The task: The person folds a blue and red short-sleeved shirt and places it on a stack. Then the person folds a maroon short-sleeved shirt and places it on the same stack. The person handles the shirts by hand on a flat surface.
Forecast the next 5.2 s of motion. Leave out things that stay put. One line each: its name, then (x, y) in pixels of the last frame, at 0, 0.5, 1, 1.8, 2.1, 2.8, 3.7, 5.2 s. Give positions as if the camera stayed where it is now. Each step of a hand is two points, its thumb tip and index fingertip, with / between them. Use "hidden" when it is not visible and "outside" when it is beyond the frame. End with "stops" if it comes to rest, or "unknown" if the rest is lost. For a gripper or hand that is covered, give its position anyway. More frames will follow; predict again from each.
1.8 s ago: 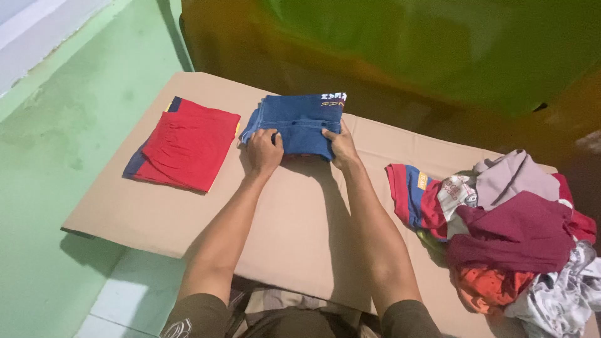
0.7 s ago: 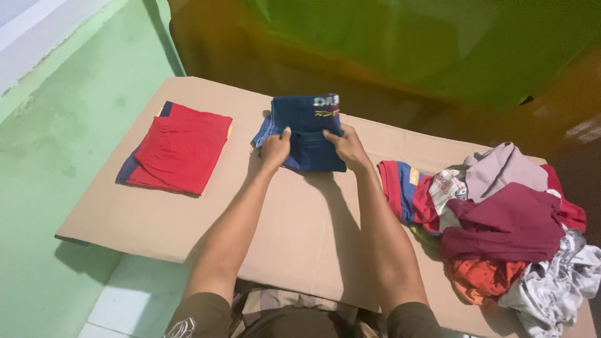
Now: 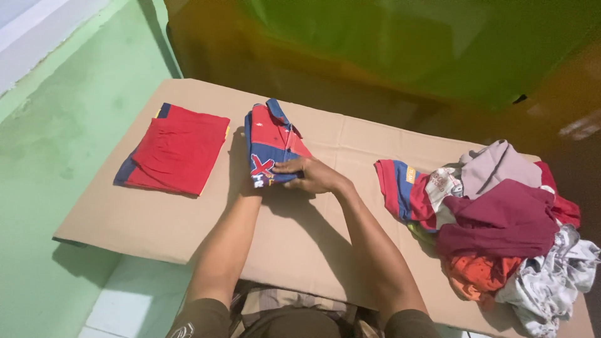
blue and red collared shirt: (276, 144) (290, 155) (306, 162) (305, 169) stops
left hand: (264, 131)/(240, 130) (248, 157)/(251, 139) (268, 121)/(281, 124) (279, 138)/(276, 139) (275, 133)/(274, 134) (275, 135)/(274, 134) (277, 141)/(270, 146) (283, 147)/(282, 126)
right hand: (286, 186)/(272, 171) (329, 138)/(327, 150) (330, 149)/(336, 129) (328, 142)/(332, 143) (328, 139)/(330, 138) (330, 133)/(330, 130) (316, 149)/(325, 139) (304, 157)/(326, 130)

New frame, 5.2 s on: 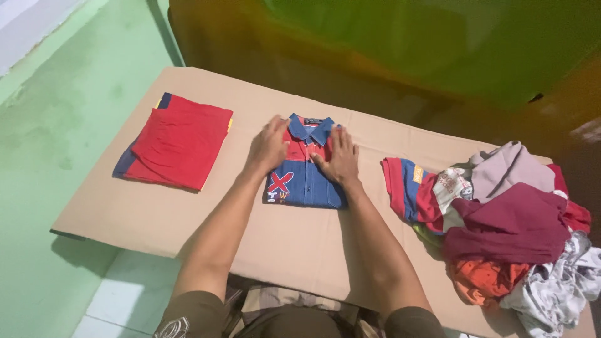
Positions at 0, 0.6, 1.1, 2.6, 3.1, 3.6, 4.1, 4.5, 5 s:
left hand: (288, 143)/(287, 120) (300, 147)/(299, 143) (300, 145)/(287, 129) (301, 149)/(281, 134) (301, 163)/(282, 147) (297, 164)/(280, 146) (298, 166)/(279, 149) (299, 164)/(277, 148) (280, 144)/(270, 142)
right hand: (309, 153)/(332, 125) (313, 153)/(318, 135) (313, 151)/(321, 134) (317, 140)/(333, 129) (307, 152)/(325, 142) (308, 158)/(321, 150) (305, 163)/(323, 153) (308, 161)/(323, 151) (336, 151)/(343, 151)

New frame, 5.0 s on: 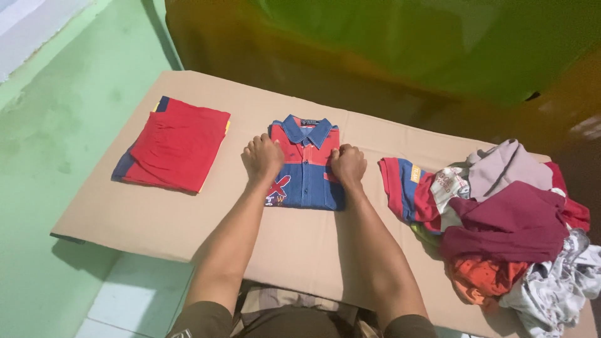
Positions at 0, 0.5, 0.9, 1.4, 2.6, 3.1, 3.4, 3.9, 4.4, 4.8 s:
blue and red collared shirt: (305, 163) (307, 164) (306, 163) (305, 164) (221, 134) (192, 139) (182, 139) stops
left hand: (278, 144)/(268, 142) (278, 139)/(274, 141) (277, 138)/(275, 140) (284, 156)/(280, 143) (197, 106)/(198, 95) (162, 109)/(163, 98) (151, 111)/(151, 101) (150, 122)/(144, 116) (148, 130)/(141, 126) (168, 124)/(154, 114)
right hand: (334, 150)/(341, 150) (332, 148)/(338, 148) (332, 141)/(335, 141) (326, 158)/(324, 135) (250, 150)/(259, 112) (219, 154)/(231, 117) (207, 151)/(223, 120) (194, 171)/(220, 124) (199, 176)/(217, 132) (195, 173)/(208, 136)

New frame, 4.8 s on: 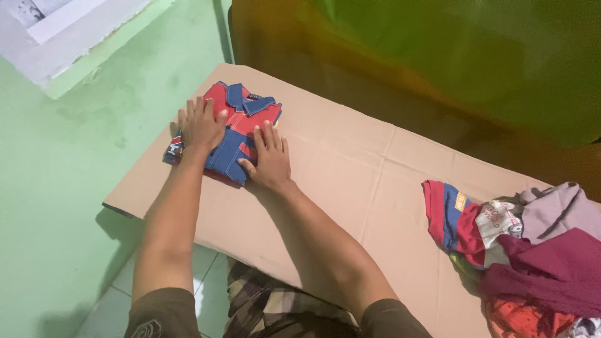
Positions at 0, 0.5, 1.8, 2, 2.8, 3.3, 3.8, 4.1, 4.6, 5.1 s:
red, blue and white printed shirt: (472, 223) (472, 223) (472, 223) (472, 223) (475, 217) (473, 216) (478, 213) (475, 210) stops
left hand: (221, 111)/(210, 100) (229, 115)/(206, 103) (339, 160)/(333, 144) (356, 166)/(351, 151) (392, 178)/(388, 161) (403, 184)/(399, 167) (404, 185)/(402, 167) (406, 189)/(415, 166) (416, 201)/(430, 180) (424, 208)/(432, 187)
right hand: (239, 161)/(256, 127) (238, 164)/(258, 135) (355, 165)/(368, 154) (368, 169)/(380, 158) (419, 181)/(433, 169) (424, 179)/(436, 172) (426, 176)/(429, 167) (418, 175)/(422, 167) (471, 182)/(498, 173) (550, 230)/(556, 222)

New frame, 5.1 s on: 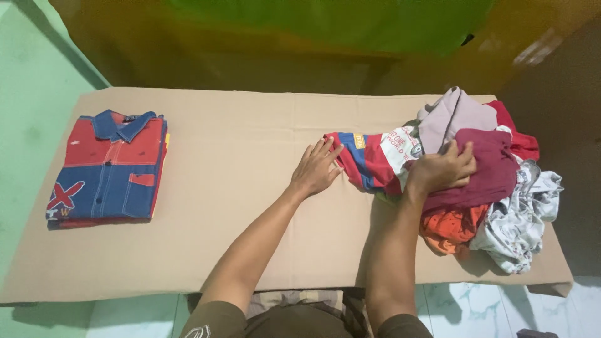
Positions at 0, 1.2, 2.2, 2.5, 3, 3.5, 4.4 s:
maroon short-sleeved shirt: (470, 173) (410, 149) (316, 154) (314, 152) stops
left hand: (342, 170)/(343, 148) (317, 135)/(324, 129) (266, 130)/(269, 123) (254, 130)/(257, 126) (257, 134)/(253, 125) (274, 138)/(268, 130) (289, 141)/(287, 142)
right hand: (446, 149)/(449, 140) (338, 130)/(327, 124) (325, 131)/(327, 123) (334, 135)/(343, 142) (332, 142)/(342, 139) (337, 130)/(341, 120) (331, 136)/(337, 137)

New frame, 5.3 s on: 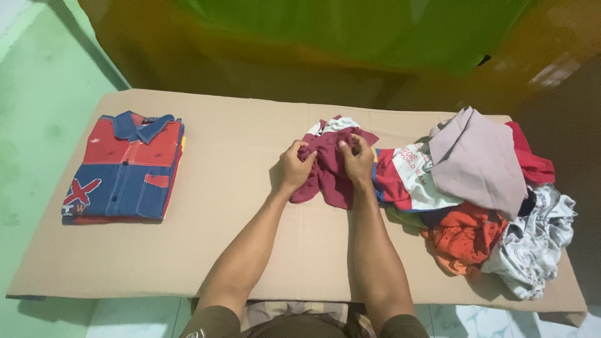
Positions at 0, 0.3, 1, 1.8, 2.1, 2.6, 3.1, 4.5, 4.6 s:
maroon short-sleeved shirt: (329, 161) (332, 160) (316, 153) (298, 147) (292, 148) (289, 163) (293, 166) (299, 163) (298, 164)
left hand: (316, 155)/(308, 147) (327, 163)/(324, 158) (309, 146)/(297, 122) (256, 132)/(255, 129) (246, 132)/(246, 129) (239, 134)/(228, 128) (283, 143)/(276, 140) (260, 141)/(252, 132) (262, 144)/(252, 133)
right hand: (339, 144)/(348, 133) (344, 143)/(347, 130) (305, 161)/(302, 156) (310, 159)/(310, 150) (296, 169)/(294, 161) (314, 158)/(317, 157) (303, 169)/(303, 164) (324, 155)/(333, 126) (324, 154)/(331, 123)

